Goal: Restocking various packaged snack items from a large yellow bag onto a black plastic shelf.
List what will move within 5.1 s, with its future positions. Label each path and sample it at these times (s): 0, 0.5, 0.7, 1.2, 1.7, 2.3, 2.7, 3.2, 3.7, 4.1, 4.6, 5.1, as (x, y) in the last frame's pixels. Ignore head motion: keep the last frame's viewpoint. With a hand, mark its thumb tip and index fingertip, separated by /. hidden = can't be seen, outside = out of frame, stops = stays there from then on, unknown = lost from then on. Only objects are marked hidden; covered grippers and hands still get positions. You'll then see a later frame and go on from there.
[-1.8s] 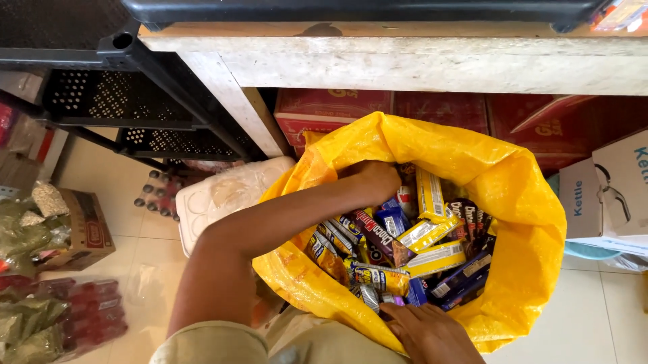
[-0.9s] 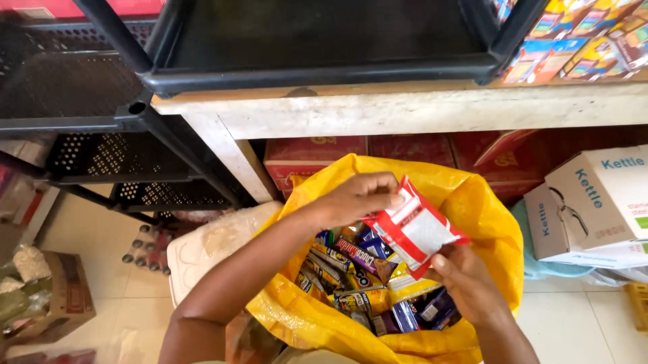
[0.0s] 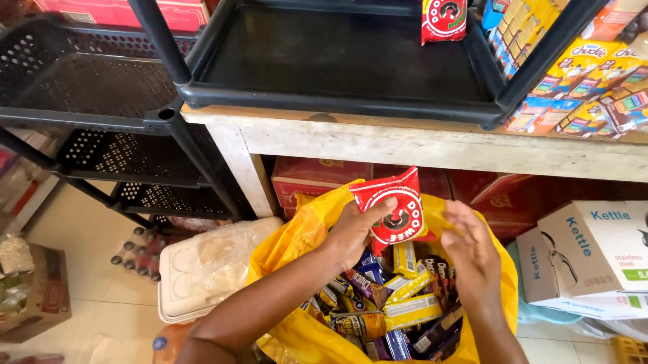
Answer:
red Doowee donut packet: (392, 210) (414, 219) (433, 223) (461, 40) (461, 9) (460, 16) (458, 20) (455, 24) hidden hidden hidden hidden
left hand: (393, 203)/(398, 198) (380, 203)/(395, 188) (397, 195)/(415, 182) (453, 42)/(443, 30) (457, 11)/(440, 5) (442, 30)/(432, 7) (439, 34)/(429, 10) (441, 41)/(420, 11) (457, 115)/(459, 108) (398, 247)/(395, 248) (383, 251)/(384, 247) (382, 251)/(384, 246)
right hand: (446, 243)/(455, 207) (435, 223)/(439, 199) (445, 202)/(453, 159) (498, 36)/(499, 18) (476, 29)/outside (469, 36)/(476, 3) (481, 44)/(479, 35) (455, 109)/(443, 88) (468, 260)/(457, 247) (438, 309)/(414, 294) (423, 335)/(410, 317) (430, 334)/(419, 313)

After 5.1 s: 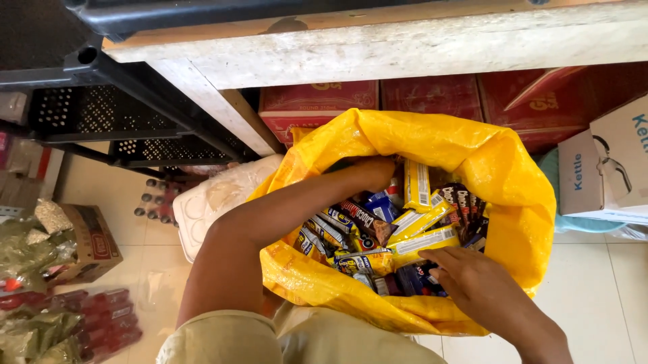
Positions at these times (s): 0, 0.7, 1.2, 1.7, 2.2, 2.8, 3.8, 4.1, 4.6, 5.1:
red Doowee donut packet: hidden (428, 193) (492, 181) (505, 47) outside outside outside outside outside hidden
left hand: (387, 178)/(390, 172) (409, 161)/(399, 170) (426, 107)/(414, 140) (471, 89)/(464, 53) outside outside outside outside outside outside
right hand: (435, 274)/(424, 251) (447, 234)/(471, 178) (495, 188)/(484, 185) (505, 69)/(498, 43) outside outside (467, 78)/(442, 54) (464, 185)/(454, 166) (481, 222)/(474, 204) (488, 211)/(470, 196)

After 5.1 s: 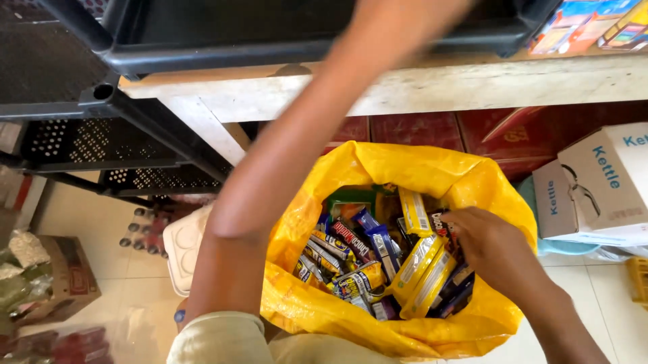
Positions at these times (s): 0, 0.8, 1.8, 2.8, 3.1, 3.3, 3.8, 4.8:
green Cupp Keyk packet: hidden hidden (385, 202) (429, 42) outside outside outside hidden
yellow wrapped snack bar: (414, 212) (420, 230) (397, 229) (395, 221) stops
left hand: (497, 22)/(488, 22) (405, 192)/(402, 180) (375, 214)/(383, 192) (408, 78)/(405, 52) outside outside outside unknown
right hand: (458, 232)/(443, 219) (439, 250)/(437, 216) (420, 221)/(413, 190) (438, 78)/(432, 69) outside outside outside (497, 196)/(488, 170)

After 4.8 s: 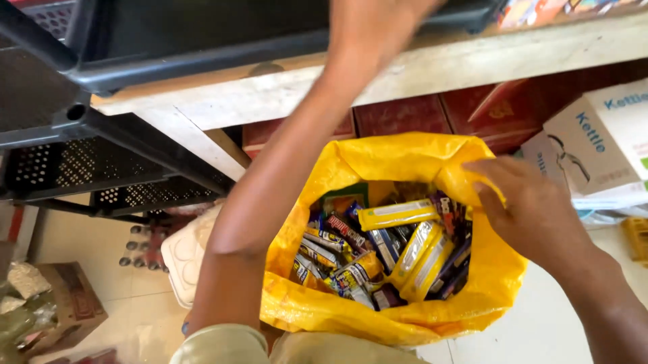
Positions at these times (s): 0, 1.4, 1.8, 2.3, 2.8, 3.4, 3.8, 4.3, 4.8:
Iced Gem biscuits packet: hidden hidden hidden hidden (364, 243) (343, 248) (358, 237) hidden hidden
large yellow bag: (390, 241) (388, 242) (386, 248) (386, 246) (386, 246) (386, 246) (380, 244) (373, 239) (352, 207)
blue wrapped wafer bar: (385, 248) (385, 248) (410, 284) (439, 293) (432, 293) (404, 244) stops
blue Richoco wafer bar: hidden hidden hidden hidden (362, 298) (363, 310) (361, 254) stops
right hand: (487, 182)/(476, 157) (369, 245)/(364, 220) (418, 286)/(418, 264) (454, 303)/(454, 279) (452, 292)/(447, 275) (362, 252)/(360, 247) (352, 268)/(350, 265) (316, 225)/(301, 211) (336, 227)/(327, 211)

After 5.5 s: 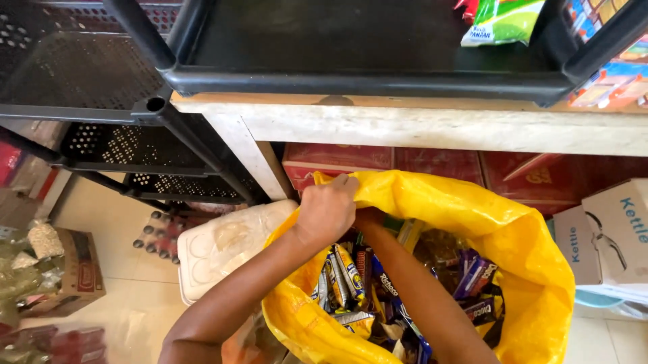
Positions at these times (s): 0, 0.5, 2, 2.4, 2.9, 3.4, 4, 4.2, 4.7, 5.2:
Iced Gem biscuits packet: hidden (374, 243) (542, 35) (548, 6) (558, 4) (555, 20) (553, 47) (551, 60) (547, 111) (547, 111)
large yellow bag: (417, 275) (420, 285) (449, 351) stops
blue Richoco wafer bar: (397, 300) (397, 300) (397, 300) (397, 300) (397, 300) (397, 300) (397, 300) (406, 318) (395, 308) (395, 301)
left hand: (350, 202)/(348, 193) (351, 191)/(351, 185) (517, 50)/(505, 32) (533, 8)/(515, 6) (519, 21)/outside (507, 40)/outside (391, 276)/(389, 275) (371, 255)/(376, 246) (365, 239)/(368, 224) (370, 246)/(373, 231)
right hand: (342, 197)/(347, 182) (380, 245)/(379, 225) (558, 54)/(567, 45) (562, 42)/outside (514, 54)/(526, 65) (535, 76)/(538, 81) (441, 320)/(436, 298) (422, 348)/(412, 324) (410, 353)/(404, 327) (409, 339)/(406, 316)

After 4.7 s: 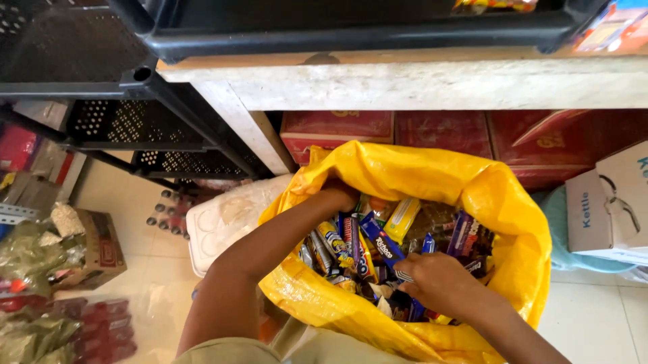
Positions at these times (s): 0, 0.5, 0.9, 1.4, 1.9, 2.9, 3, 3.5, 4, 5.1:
Iced Gem biscuits packet: hidden hidden hidden (412, 212) (431, 185) outside outside outside outside hidden
large yellow bag: (407, 253) (407, 253) (407, 253) (407, 253) (407, 253) (407, 253) (407, 253) (407, 253) (407, 253) (389, 254)
left hand: (361, 193)/(364, 179) (365, 198)/(368, 183) (358, 214)/(363, 205) (396, 201)/(385, 189) (397, 199)/(401, 164) outside outside outside outside (316, 200)/(304, 176)
right hand: (401, 291)/(396, 269) (401, 278)/(399, 258) (403, 270)/(397, 247) (441, 215)/(434, 190) (449, 195)/(448, 175) outside/(517, 2) outside/(515, 4) (530, 15)/outside (576, 26)/outside (438, 352)/(430, 310)

